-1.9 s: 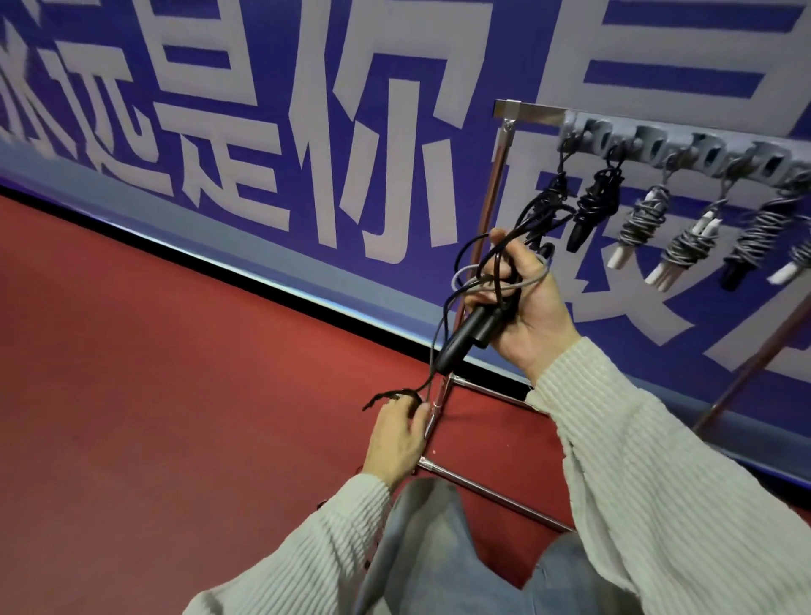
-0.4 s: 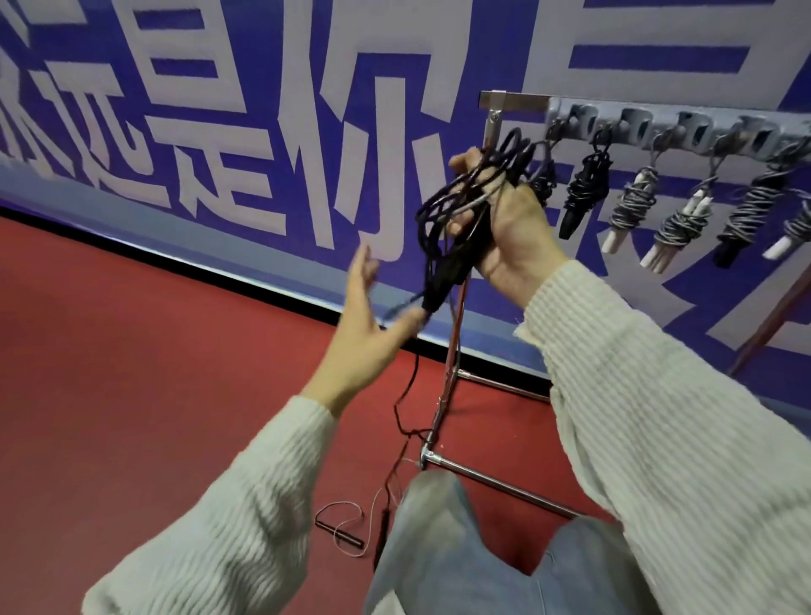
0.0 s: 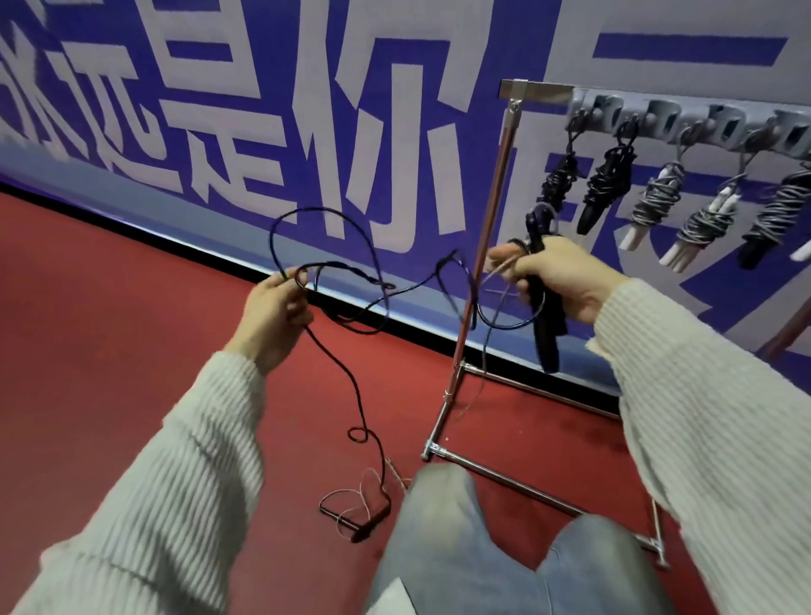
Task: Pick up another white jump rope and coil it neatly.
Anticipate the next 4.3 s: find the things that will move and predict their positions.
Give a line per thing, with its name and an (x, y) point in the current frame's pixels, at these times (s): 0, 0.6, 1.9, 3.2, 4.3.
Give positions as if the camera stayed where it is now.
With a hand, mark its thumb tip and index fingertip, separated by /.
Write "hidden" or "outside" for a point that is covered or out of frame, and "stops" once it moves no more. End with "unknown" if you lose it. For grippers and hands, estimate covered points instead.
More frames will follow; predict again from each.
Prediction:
black-handled jump rope bunch with black and gray cords: (542, 298) (533, 299) (543, 349) (459, 331) (499, 348)
left hand: (307, 282)/(305, 279) (239, 369)/(210, 371) (356, 378)/(374, 368) (463, 361)/(494, 322) (496, 372)/(479, 360)
right hand: (509, 275)/(489, 260) (475, 275)/(498, 299) (502, 286)/(525, 301) (473, 316)/(462, 336) (497, 318)/(505, 354)

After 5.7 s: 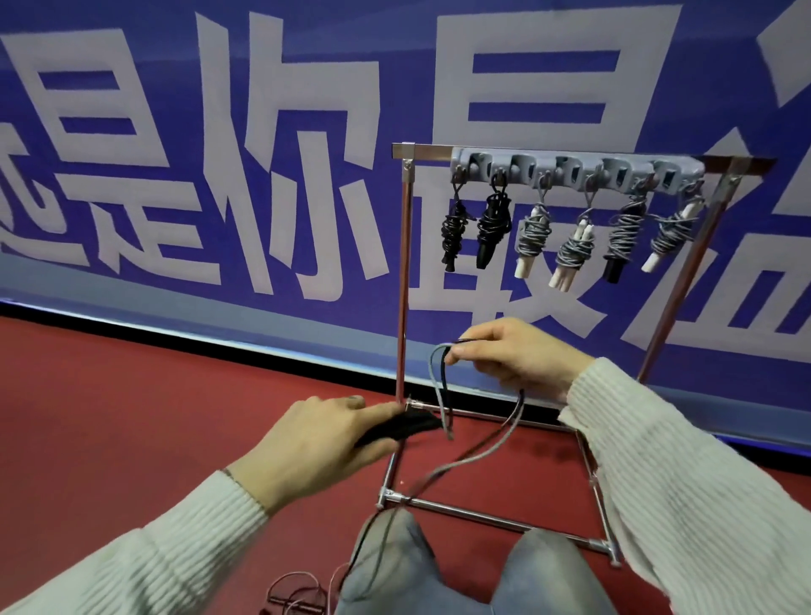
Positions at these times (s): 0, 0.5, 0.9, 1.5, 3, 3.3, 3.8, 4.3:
black-handled jump rope bunch with black and gray cords: (395, 427) (398, 391) (426, 475) (389, 437) (392, 452) (375, 387) (420, 495) (374, 399)
left hand: (398, 444)/(408, 398) (405, 406)/(414, 387) (429, 491)/(437, 468) (415, 455)/(401, 438) (379, 459)/(408, 443) (381, 393)/(362, 388) (401, 505)/(411, 488) (372, 412)/(378, 400)
right hand: (450, 351)/(454, 370) (389, 433)/(408, 446) (412, 409)/(417, 425) (405, 456)/(396, 458) (416, 448)/(411, 450) (395, 487)/(387, 504) (433, 476)/(428, 460) (435, 356)/(424, 352)

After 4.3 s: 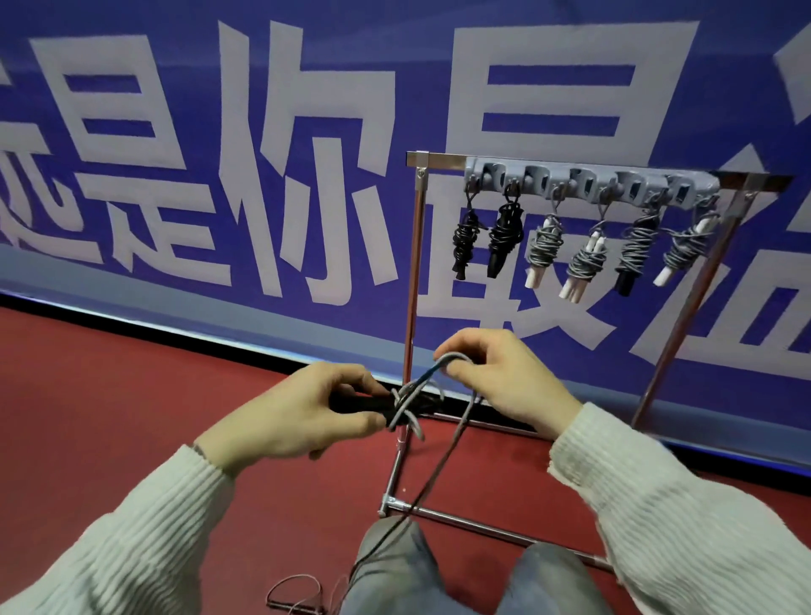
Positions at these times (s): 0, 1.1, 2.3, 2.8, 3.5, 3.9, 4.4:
black-handled jump rope bunch with black and gray cords: (387, 404) (385, 422) (424, 419) (293, 305) (398, 363) (449, 484) (396, 388)
left hand: (385, 418)/(390, 406) (394, 438)/(393, 414) (408, 402)/(410, 369) (277, 301)/(298, 309) (376, 365)/(384, 396) (427, 460)/(421, 484) (381, 370)/(405, 387)
right hand: (447, 364)/(437, 360) (407, 405)/(396, 402) (421, 397)/(429, 406) (424, 481)/(437, 500) (441, 438)/(445, 466) (450, 446)/(457, 428) (419, 459)/(397, 447)

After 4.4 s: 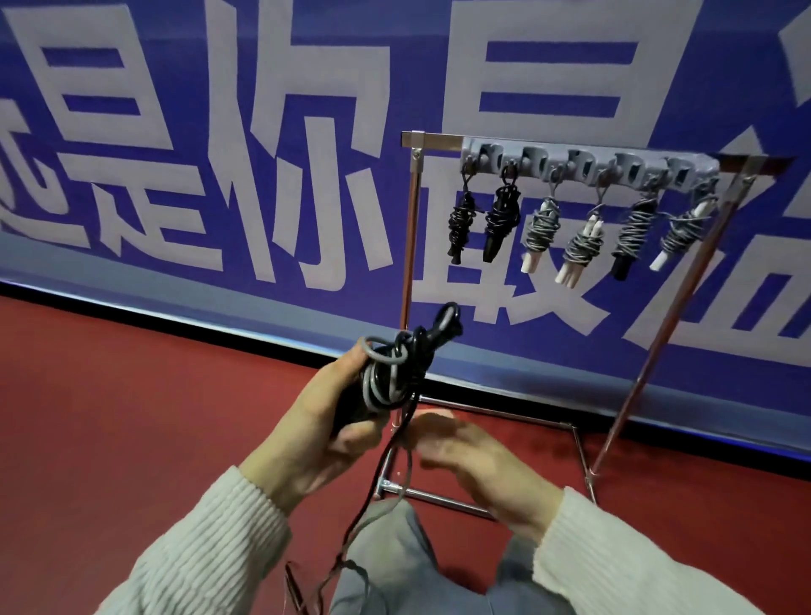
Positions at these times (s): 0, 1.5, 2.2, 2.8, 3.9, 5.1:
black-handled jump rope bunch with black and gray cords: (390, 372) (331, 157) (358, 191) (366, 316) (413, 411) (262, 253)
left hand: (374, 352)/(399, 370) (323, 158)/(332, 183) (342, 189)/(356, 218) (365, 317)/(349, 324) (424, 427)/(422, 421) (263, 263)/(285, 256)
right hand: (414, 442)/(391, 431) (496, 241)/(475, 280) (517, 230)/(501, 232) (440, 382)/(435, 400) (465, 445)/(479, 454) (533, 347)/(522, 364)

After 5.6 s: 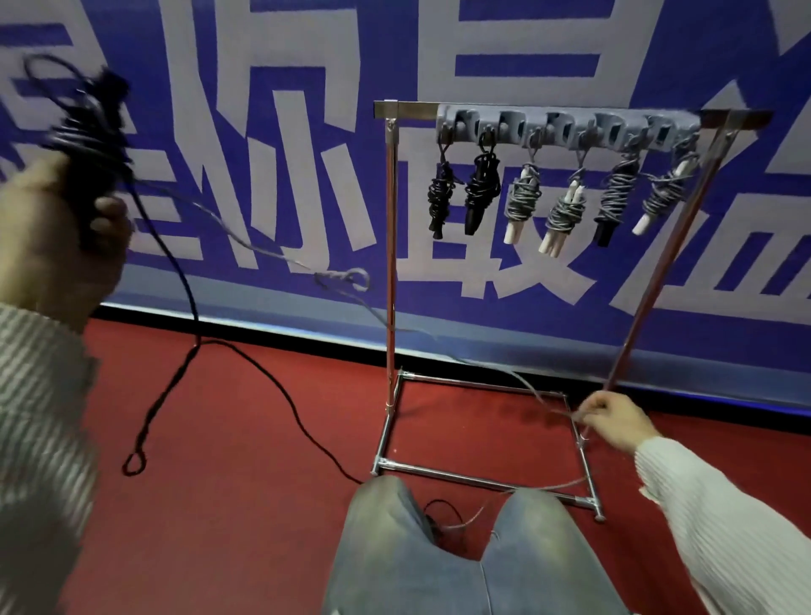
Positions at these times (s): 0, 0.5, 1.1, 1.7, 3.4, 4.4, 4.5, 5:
black-handled jump rope bunch with black and gray cords: (91, 150) (347, 169) (334, 129) (137, 59) hidden (229, 70) (233, 83) (284, 130)
right hand: (575, 424)/(584, 424) (389, 374)/(414, 361) (331, 371)/(326, 376) (377, 404)/(369, 406) unknown

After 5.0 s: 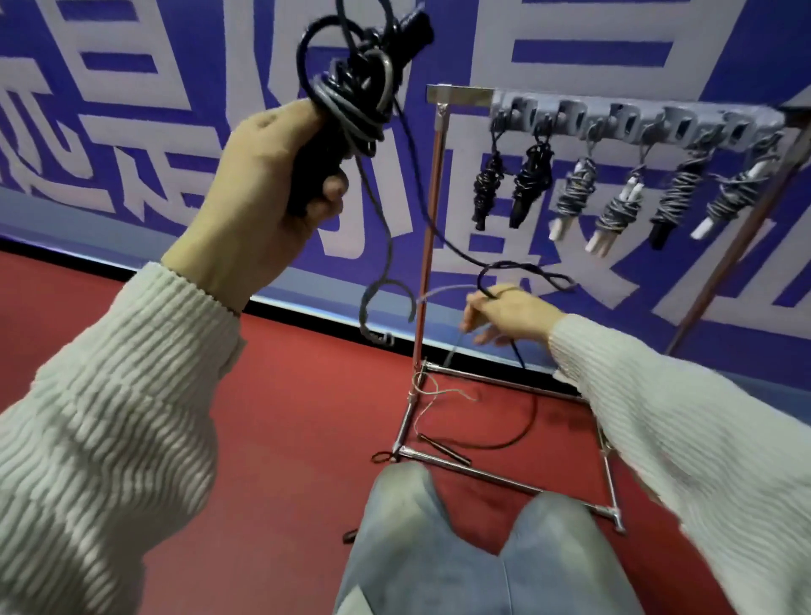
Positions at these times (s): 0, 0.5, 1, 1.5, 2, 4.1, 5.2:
black-handled jump rope bunch with black and gray cords: (351, 108) (370, 122) (398, 184) (444, 324) (441, 354) (216, 328) (373, 345)
left hand: (336, 114)/(355, 127) (355, 125)/(370, 148) (377, 193)/(389, 204) (440, 351)/(441, 336) (419, 365)/(422, 359) (216, 339)/(223, 337) (363, 366)/(366, 350)
right hand: (475, 275)/(467, 300) (535, 202)/(519, 208) (488, 349)/(484, 316) (446, 348)/(446, 328) (496, 331)/(492, 344) (510, 363)/(499, 369) (399, 340)/(403, 356)

